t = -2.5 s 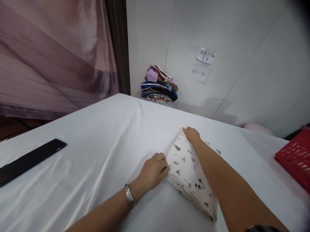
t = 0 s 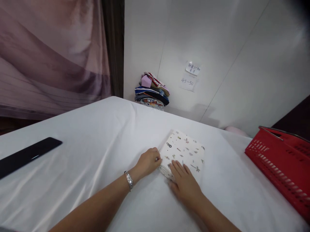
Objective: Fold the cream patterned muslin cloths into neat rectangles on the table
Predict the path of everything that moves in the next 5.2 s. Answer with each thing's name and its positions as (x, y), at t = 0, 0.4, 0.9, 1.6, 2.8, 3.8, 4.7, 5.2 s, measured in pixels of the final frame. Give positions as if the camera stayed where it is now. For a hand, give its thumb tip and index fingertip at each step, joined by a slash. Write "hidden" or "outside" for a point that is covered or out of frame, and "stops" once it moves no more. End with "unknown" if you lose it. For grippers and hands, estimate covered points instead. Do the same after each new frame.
cream patterned muslin cloth: (183, 155) (184, 156) (187, 164) (190, 166) (187, 164) (190, 164) (186, 162) (195, 167)
left hand: (161, 159)/(159, 164) (160, 156)/(158, 156) (167, 178)/(165, 178) (167, 171)/(165, 171) (182, 144)/(176, 136) (183, 163)/(180, 154) (181, 163)/(179, 154) (195, 184)/(192, 172)
right hand: (172, 181)/(169, 165) (174, 179)/(169, 166) (196, 194)/(187, 182) (172, 191)/(168, 175) (172, 197)/(167, 177) (177, 198)/(170, 179) (201, 164)/(204, 156) unknown

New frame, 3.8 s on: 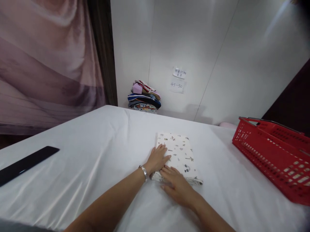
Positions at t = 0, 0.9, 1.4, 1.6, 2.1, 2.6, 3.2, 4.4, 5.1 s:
cream patterned muslin cloth: (176, 156) (175, 156) (181, 157) (183, 157) (184, 155) (185, 154) (184, 150) (165, 148) (166, 147)
left hand: (170, 156)/(169, 149) (170, 156)/(168, 149) (180, 171)/(179, 162) (179, 174)/(179, 162) (163, 161)/(172, 152) (163, 158)/(171, 150) (162, 151)/(166, 147) (146, 144)/(146, 142) (149, 143)/(146, 141)
right hand: (163, 184)/(158, 170) (188, 156)/(192, 149) unknown

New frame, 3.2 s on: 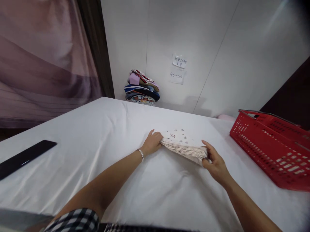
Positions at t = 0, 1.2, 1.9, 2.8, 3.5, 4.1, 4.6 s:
cream patterned muslin cloth: (183, 143) (164, 141) (165, 140) (179, 145) (182, 145) stops
left hand: (160, 144)/(164, 140) (145, 137)/(145, 135) (148, 136)/(145, 134) (157, 143)/(158, 145) (160, 135)/(157, 133) (159, 134)/(157, 135) (159, 137)/(159, 138)
right hand: (202, 159)/(202, 141) (165, 118)/(164, 109) (182, 134)/(188, 131) (183, 154)/(181, 151) (177, 160)/(174, 158) stops

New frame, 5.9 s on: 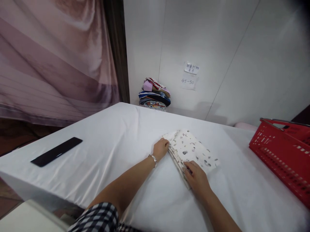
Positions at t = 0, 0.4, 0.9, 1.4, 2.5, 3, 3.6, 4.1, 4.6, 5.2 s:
left hand: (167, 144)/(170, 144) (169, 141)/(168, 141) (166, 135)/(164, 138) (167, 132)/(165, 135) (164, 148)/(163, 143) (179, 156)/(181, 154) (178, 155)/(177, 157) (178, 158)/(179, 157) (176, 157)/(180, 155) (175, 156)/(177, 157)
right hand: (185, 168)/(182, 164) (185, 168)/(182, 165) (185, 167)/(181, 167) (186, 165)/(183, 167) (210, 176)/(204, 171) (199, 167)/(197, 167) (199, 167)/(196, 166) (207, 171)/(204, 167) (215, 173)/(216, 185) (206, 174)/(214, 186)

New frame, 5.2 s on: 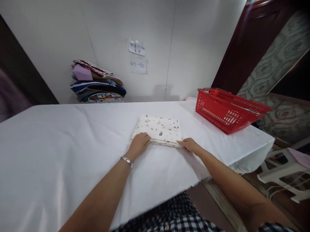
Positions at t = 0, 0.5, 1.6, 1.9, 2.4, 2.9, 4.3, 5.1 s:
left hand: (149, 141)/(151, 141) (149, 142)/(151, 141) (152, 147)/(153, 150) (145, 143)/(144, 147) (142, 141)/(141, 144) (144, 142)/(142, 146) (142, 147)/(142, 150) (145, 139)/(142, 144)
right hand: (177, 141)/(184, 146) (179, 140)/(184, 145) (176, 142)/(171, 136) (164, 150)/(159, 143) (149, 141)/(147, 143) (150, 148)/(148, 148) (147, 152)/(146, 151) (146, 150)/(144, 153)

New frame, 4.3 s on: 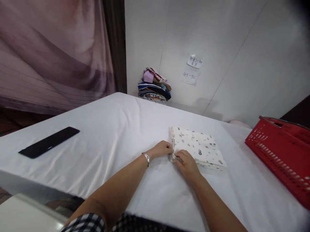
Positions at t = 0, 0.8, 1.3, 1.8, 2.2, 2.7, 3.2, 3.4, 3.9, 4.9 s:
left hand: (172, 151)/(171, 154) (177, 145)/(172, 149) (176, 140)/(172, 142) (174, 129)/(171, 131) (185, 132)/(182, 127) (184, 148)/(185, 146) (185, 152)/(187, 148) (185, 153)/(187, 149) (185, 153)/(187, 150) (189, 158)/(189, 158)
right hand: (176, 159)/(175, 157) (176, 157)/(173, 159) (174, 159)/(170, 158) (172, 162)/(169, 158) (170, 163)/(168, 155) (185, 158)/(179, 157) (222, 157)/(222, 161) (221, 158)/(221, 160) (222, 162)/(224, 157) (214, 166)/(210, 158)

